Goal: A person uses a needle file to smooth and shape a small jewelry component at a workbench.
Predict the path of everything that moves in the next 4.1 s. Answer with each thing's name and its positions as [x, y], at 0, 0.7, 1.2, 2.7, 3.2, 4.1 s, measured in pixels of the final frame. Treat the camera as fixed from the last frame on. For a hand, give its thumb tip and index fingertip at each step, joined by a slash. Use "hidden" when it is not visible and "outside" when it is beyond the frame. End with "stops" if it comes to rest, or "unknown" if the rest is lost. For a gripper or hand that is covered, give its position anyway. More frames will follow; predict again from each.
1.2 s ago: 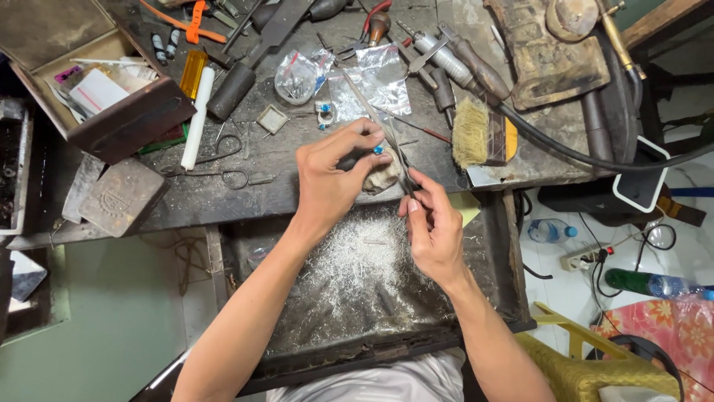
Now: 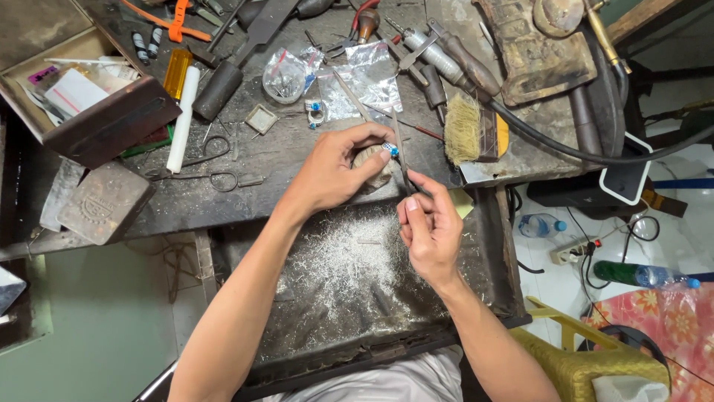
thin metal needle file: [400, 157] [400, 138] [395, 157] [398, 147] [401, 166] [396, 156]
right hand: [412, 205]/[411, 174] [392, 188]/[386, 174] [374, 209]/[373, 196] [399, 197]/[388, 190] [406, 213]/[395, 206] [423, 183]/[407, 177]

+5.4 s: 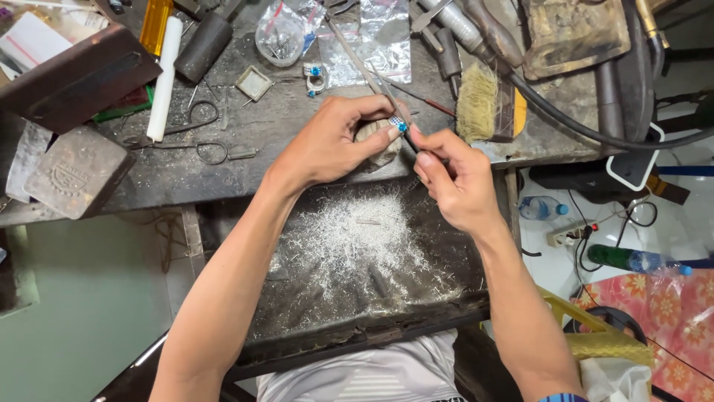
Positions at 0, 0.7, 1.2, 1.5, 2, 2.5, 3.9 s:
thin metal needle file: [397, 116] [408, 126] [406, 119] [411, 114] [402, 137] [403, 135] [401, 117]
left hand: [394, 131]/[405, 127] [389, 130]/[411, 115] stops
right hand: [424, 153]/[408, 144] [421, 174]/[408, 165] [410, 164]/[397, 155] [398, 173]/[390, 167] [377, 187]/[379, 180] [376, 183]/[380, 172] [415, 158]/[405, 147]

